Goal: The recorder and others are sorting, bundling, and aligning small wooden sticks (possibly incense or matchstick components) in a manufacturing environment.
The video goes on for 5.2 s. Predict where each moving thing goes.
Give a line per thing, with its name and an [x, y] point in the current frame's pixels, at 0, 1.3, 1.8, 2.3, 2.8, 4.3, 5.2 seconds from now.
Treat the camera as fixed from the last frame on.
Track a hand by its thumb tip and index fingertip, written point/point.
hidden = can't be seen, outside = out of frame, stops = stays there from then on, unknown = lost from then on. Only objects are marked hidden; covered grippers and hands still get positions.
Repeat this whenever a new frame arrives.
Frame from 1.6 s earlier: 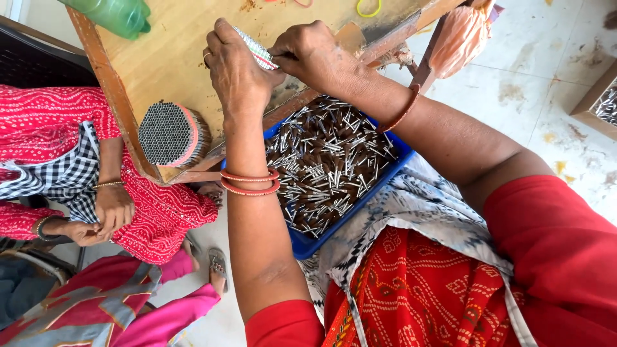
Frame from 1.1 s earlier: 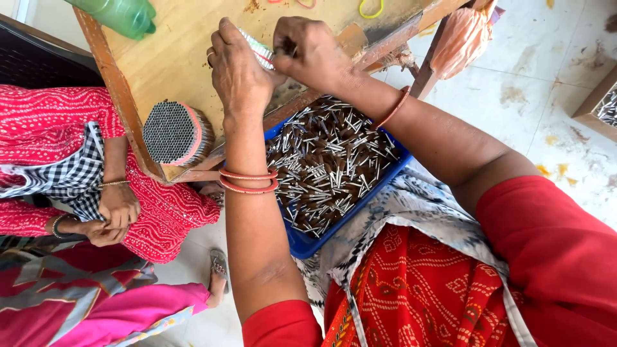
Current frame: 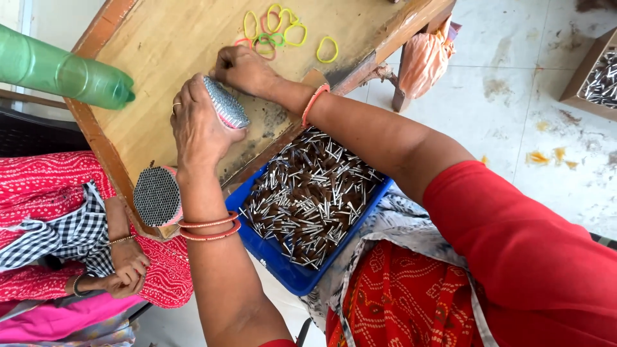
oval bundle of silver and brown brush tips: [225, 104] [223, 100] [225, 99] [227, 104] [228, 107] [233, 88] [233, 87]
pink rubber band: [226, 121] [226, 112] [229, 109] hidden hidden [235, 95] [235, 99]
left hand: [245, 133]/[198, 74] [243, 126]/[197, 82] [244, 120]/[196, 80] [241, 113]/[197, 81] [247, 113]/[205, 86] [256, 106]/[203, 67] [247, 104]/[202, 74]
right hand: [214, 70]/[224, 71] [248, 32]/[237, 27] [233, 100]/[232, 96] [231, 98]/[232, 92] [222, 104]/[220, 94] [253, 60]/[240, 37] [228, 90]/[226, 85]

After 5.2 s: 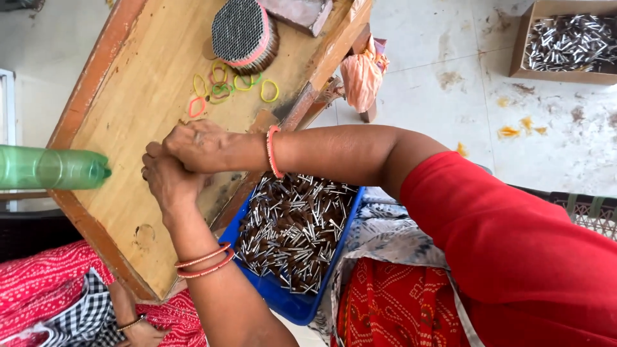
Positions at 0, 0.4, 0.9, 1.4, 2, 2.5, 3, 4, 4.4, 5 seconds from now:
oval bundle of silver and brown brush tips: [191, 154] [190, 154] [189, 153] [190, 154] [190, 153] [193, 154] [189, 153] [192, 148] [190, 146] [173, 144]
pink rubber band: [193, 165] [193, 167] [193, 169] [195, 168] [195, 169] [195, 167] [193, 146] [209, 99] hidden hidden
left hand: [208, 164]/[161, 151] [217, 168]/[151, 137] [216, 166]/[155, 136] [216, 166]/[155, 139] [215, 168]/[156, 139] [217, 169]/[159, 143] [212, 168]/[154, 145] [216, 166]/[159, 144] [213, 164]/[156, 139] [153, 167]/[139, 168]
right hand: [186, 159]/[184, 154] [192, 133]/[193, 138] [176, 127]/[180, 122] [175, 123]/[181, 123] [195, 121]/[193, 118] [192, 135]/[192, 133] [178, 148]/[183, 144] [213, 128]/[214, 127] [207, 113]/[201, 100] [205, 111]/[187, 87]

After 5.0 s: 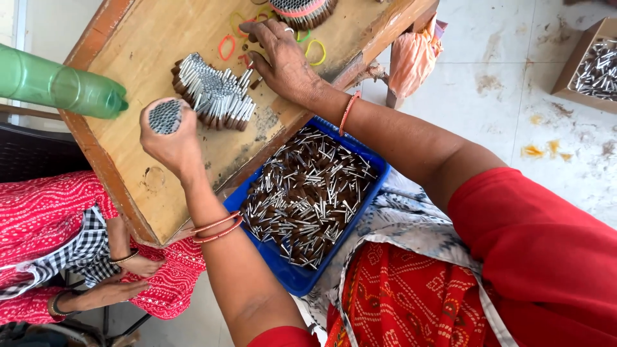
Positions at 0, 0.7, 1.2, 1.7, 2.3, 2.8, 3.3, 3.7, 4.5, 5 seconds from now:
handful of silver and brown brush tips: [165, 117] [273, 187] [247, 181] [269, 186] hidden hidden hidden hidden hidden hidden
left hand: [184, 104]/[170, 101] [297, 181]/[289, 162] [261, 162]/[259, 156] [254, 179]/[260, 158] [251, 176]/[260, 155] [246, 179]/[246, 158] [247, 178]/[249, 156] [250, 189]/[246, 164] [253, 187]/[256, 162] [248, 182]/[246, 158]
right hand: [253, 57]/[243, 24] [289, 212]/[239, 200] [228, 178]/[229, 168] [248, 181]/[244, 179] [248, 175]/[237, 166] [247, 193]/[236, 183] [255, 181]/[249, 172] [249, 200]/[235, 182] [251, 179]/[237, 166] [252, 187]/[237, 172]

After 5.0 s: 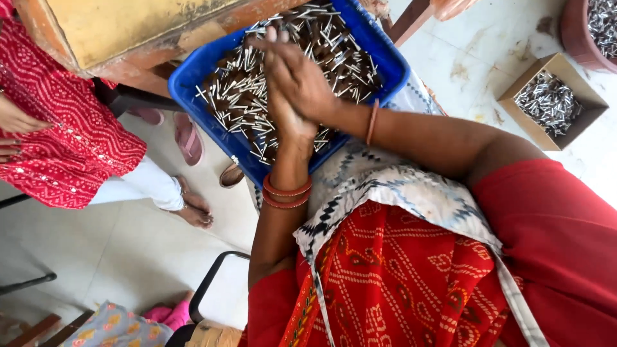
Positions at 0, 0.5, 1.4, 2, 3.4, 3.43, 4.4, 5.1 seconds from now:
left hand: [261, 68]/[264, 37] [260, 76]/[266, 47] [255, 75]/[260, 44] [259, 75]/[269, 46] [259, 68]/[261, 39] [260, 68]/[264, 42] [259, 72]/[265, 43] [260, 73]/[279, 48]
right hand: [271, 75]/[258, 45] [269, 76]/[261, 53] [263, 66]/[254, 35] [267, 64]/[255, 42] [269, 73]/[258, 45] [269, 62]/[257, 36] [270, 73]/[258, 45] [271, 58]/[257, 34]

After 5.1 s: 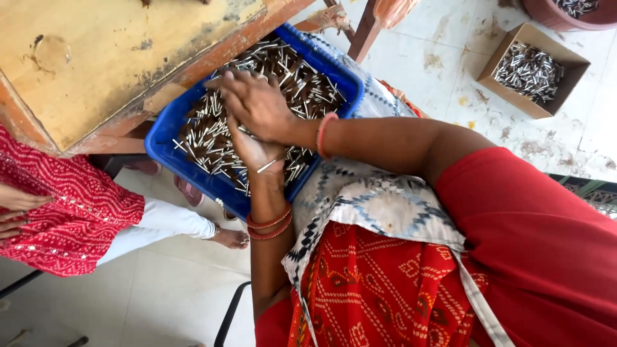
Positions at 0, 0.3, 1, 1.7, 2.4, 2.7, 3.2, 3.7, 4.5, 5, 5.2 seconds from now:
handful of silver and brown brush tips: [262, 149] [258, 141] [251, 125] [249, 131] [250, 124] [250, 121] [250, 117] [248, 108] [247, 118] [253, 114] hidden
left hand: [222, 115]/[236, 88] [218, 116]/[228, 87] [223, 110]/[237, 83] [213, 112]/[225, 86] [213, 115]/[225, 85] [206, 121]/[222, 89] [218, 114]/[241, 92] [250, 109]/[242, 94] [260, 112]/[252, 100] [268, 116]/[243, 91] [263, 127]/[250, 108]
right hand: [224, 102]/[208, 83] [221, 104]/[209, 86] [222, 93]/[212, 73] [217, 99]/[207, 82] [212, 104]/[207, 88] [212, 106]/[204, 92] [229, 68]/[226, 90] [259, 58]/[219, 84] [268, 59]/[219, 88] [274, 57]/[233, 90] [271, 65]/[243, 92]

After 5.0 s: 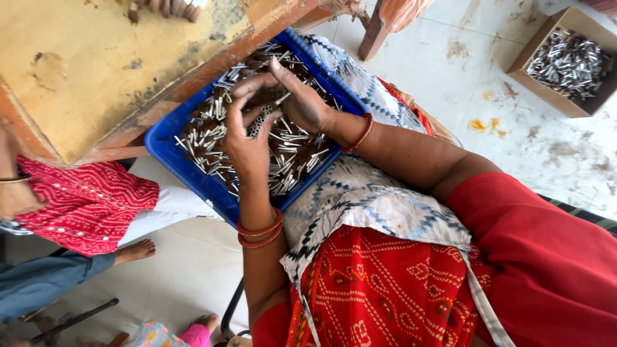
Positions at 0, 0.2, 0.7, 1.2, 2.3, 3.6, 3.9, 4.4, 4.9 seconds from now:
oval bundle of silver and brown brush tips: [168, 8] [168, 8] outside outside stops
handful of silver and brown brush tips: hidden hidden hidden outside [220, 141] [265, 128] [272, 127] [278, 135] [278, 136]
left hand: [276, 118]/[251, 95] [272, 129]/[259, 110] [201, 18]/outside outside [209, 128]/[215, 121] [277, 115]/[281, 108] [283, 116]/[283, 107] [295, 118]/[295, 108] [294, 125]/[283, 97]
right hand: [279, 62]/[240, 95] [277, 69]/[251, 95] [270, 91]/[254, 108] [267, 103]/[254, 117] [257, 160]/[248, 150] [272, 110]/[267, 102] [276, 114]/[270, 105] [283, 170]/[246, 138] [286, 165]/[247, 139]

